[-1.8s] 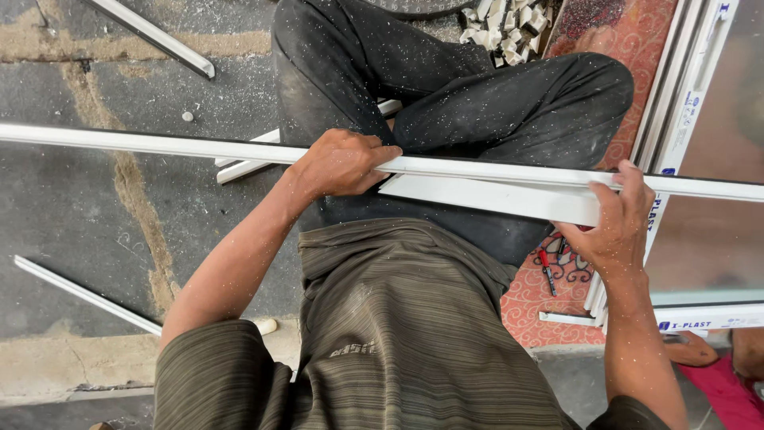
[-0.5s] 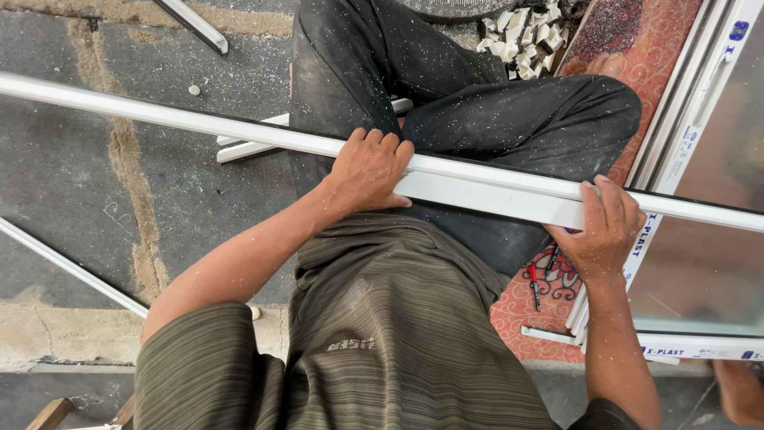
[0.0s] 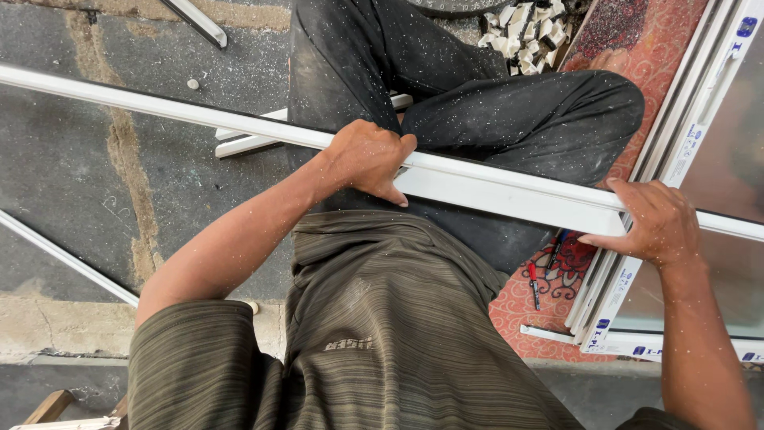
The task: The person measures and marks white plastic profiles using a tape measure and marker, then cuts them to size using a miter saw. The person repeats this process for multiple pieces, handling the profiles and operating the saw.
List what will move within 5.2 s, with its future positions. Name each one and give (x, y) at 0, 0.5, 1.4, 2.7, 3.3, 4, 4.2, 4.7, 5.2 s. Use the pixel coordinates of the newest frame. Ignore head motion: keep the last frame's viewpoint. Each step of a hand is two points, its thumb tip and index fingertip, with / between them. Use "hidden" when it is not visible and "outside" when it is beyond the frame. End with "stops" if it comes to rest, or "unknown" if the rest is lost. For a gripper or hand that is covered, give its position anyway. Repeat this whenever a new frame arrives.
long thin white plastic strip: (358, 147) (362, 148) (362, 150) (361, 150) (370, 151) (375, 152) (373, 151) (369, 149) (364, 149)
left hand: (401, 204)/(394, 153) (401, 207)/(391, 156) (399, 209)/(396, 158) (395, 201)/(403, 157) (396, 196)/(401, 155) (398, 178)/(396, 160) (402, 182)/(398, 159) (401, 194)/(389, 156) (391, 187)/(388, 155)
right hand: (584, 237)/(614, 186) (584, 232)/(620, 219) (575, 230)/(609, 217) (574, 230)/(610, 220) (560, 221)/(602, 186) (560, 213)/(600, 194) (560, 214)/(600, 192) (560, 216)/(599, 199) (559, 217)/(598, 201)

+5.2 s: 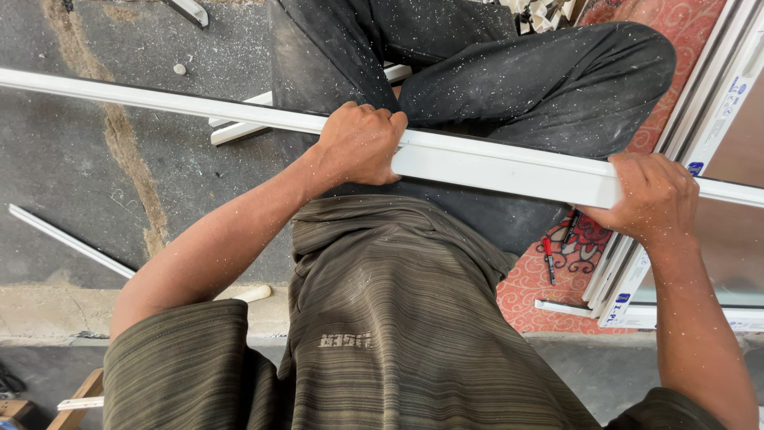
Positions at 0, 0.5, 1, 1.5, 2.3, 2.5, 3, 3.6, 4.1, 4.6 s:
long thin white plastic strip: (358, 130) (360, 132) (359, 133) (414, 140) (445, 155) (435, 121) outside outside outside outside
short wide mitred white profile: (506, 174) (507, 178) (503, 177) (521, 181) (563, 190) (568, 164) (604, 12) outside outside outside
left hand: (389, 170)/(383, 136) (384, 165)/(382, 137) (378, 163)/(379, 140) (402, 171)/(405, 133) (418, 162)/(435, 112) (413, 131)/(432, 82) outside outside outside outside
right hand: (572, 192)/(616, 173) (569, 193)/(617, 179) (567, 197)/(614, 181) (574, 196)/(619, 168) (612, 191)/(647, 156) (624, 162)/(665, 126) (697, 32)/outside outside outside outside

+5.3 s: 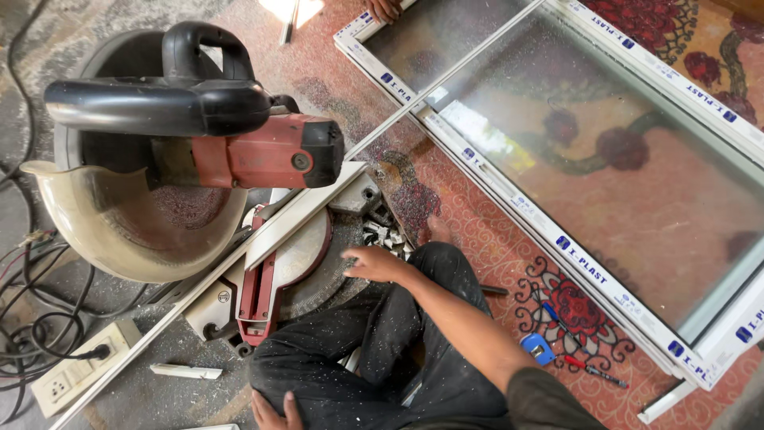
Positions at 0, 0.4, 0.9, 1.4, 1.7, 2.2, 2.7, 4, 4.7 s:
left hand: (285, 385)/(251, 378) (304, 383)/(269, 373) (305, 385)/(268, 374) (328, 380)/(293, 369) (337, 381)/(304, 369) (317, 390)/(284, 376) (317, 389)/(284, 377) (319, 385)/(285, 373) (322, 382)/(288, 369)
right hand: (339, 272)/(340, 253) (353, 284)/(351, 268) (357, 282)/(353, 265) (377, 281)/(373, 264) (385, 281)/(381, 263) (374, 279)/(370, 261) stops

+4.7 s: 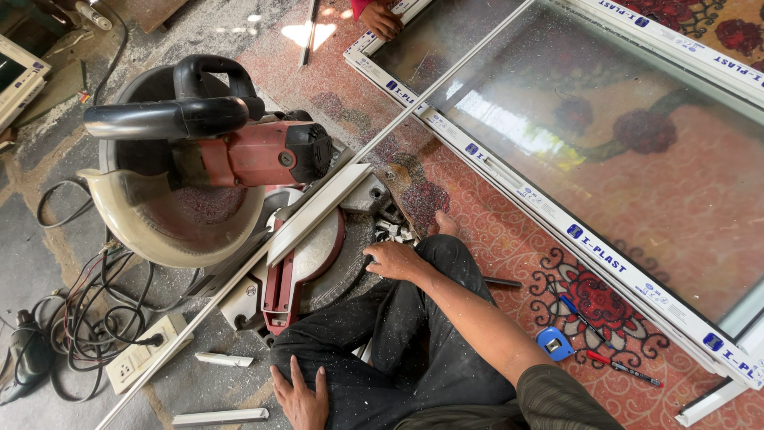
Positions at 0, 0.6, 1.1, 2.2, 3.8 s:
long thin white plastic strip: (239, 277) (239, 277) (239, 277) (196, 329) (173, 387)
red and black miter saw: (205, 165) (205, 165) (205, 165) (224, 181) (192, 278)
left hand: (321, 369)/(291, 356) (317, 373)/(286, 361) (326, 372)/(292, 364) (272, 295)/(269, 302) (199, 341)/(202, 324)
right hand: (369, 268)/(367, 253) (361, 271)/(358, 254) (365, 261)/(365, 245) (202, 177)/(206, 140) (290, 281)/(293, 260)

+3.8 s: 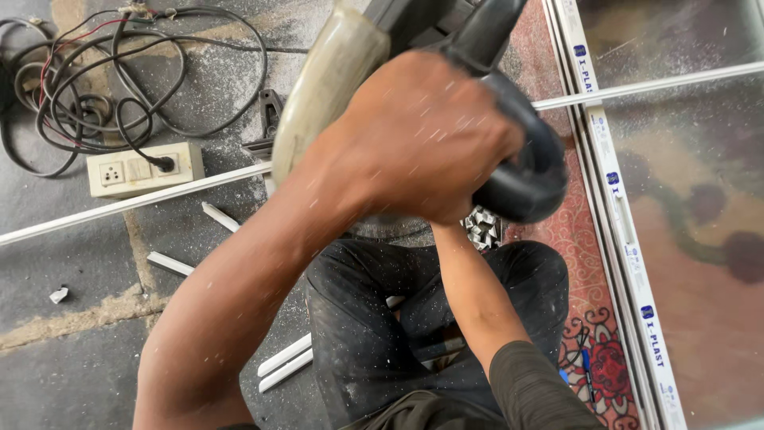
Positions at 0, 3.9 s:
red and black miter saw: (412, 84) (503, 260)
left hand: (443, 177)/(461, 161) (378, 238)/(394, 222)

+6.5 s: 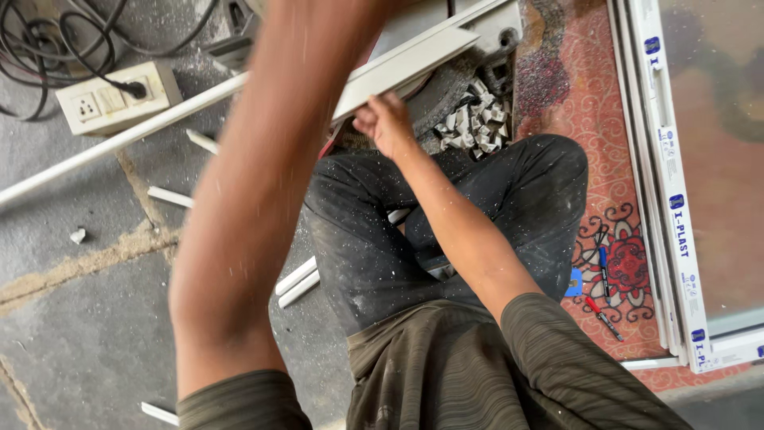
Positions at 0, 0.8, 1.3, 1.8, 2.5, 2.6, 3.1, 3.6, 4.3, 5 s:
short wide mitred white profile: (400, 69) (363, 131) (310, 170) (284, 175) (371, 132) (367, 134) (345, 131) stops
shorter thin white plastic strip: hidden (533, 57) (452, 215) (438, 225) (480, 215) (471, 215) (453, 178) (435, 168) (433, 167) (427, 169)
red and black miter saw: (388, 24) (368, 7) stops
left hand: (470, 69)/(503, 4) (398, 125)/(387, 120) (355, 174)/(362, 162) (353, 197)/(351, 178) (423, 173)/(402, 148) (436, 163)/(411, 129) (440, 13)/outside (433, 15)/outside (434, 18)/(438, 16) (423, 24)/(420, 19)
right hand: (368, 101)/(367, 96) (496, 76)/(512, 79) (467, 231)/(444, 193) (440, 232)/(426, 191) (485, 262)/(490, 221) (481, 275)/(488, 235) (442, 219)/(456, 166) (428, 214)/(437, 159) (428, 220)/(436, 161) (426, 219)/(442, 170)

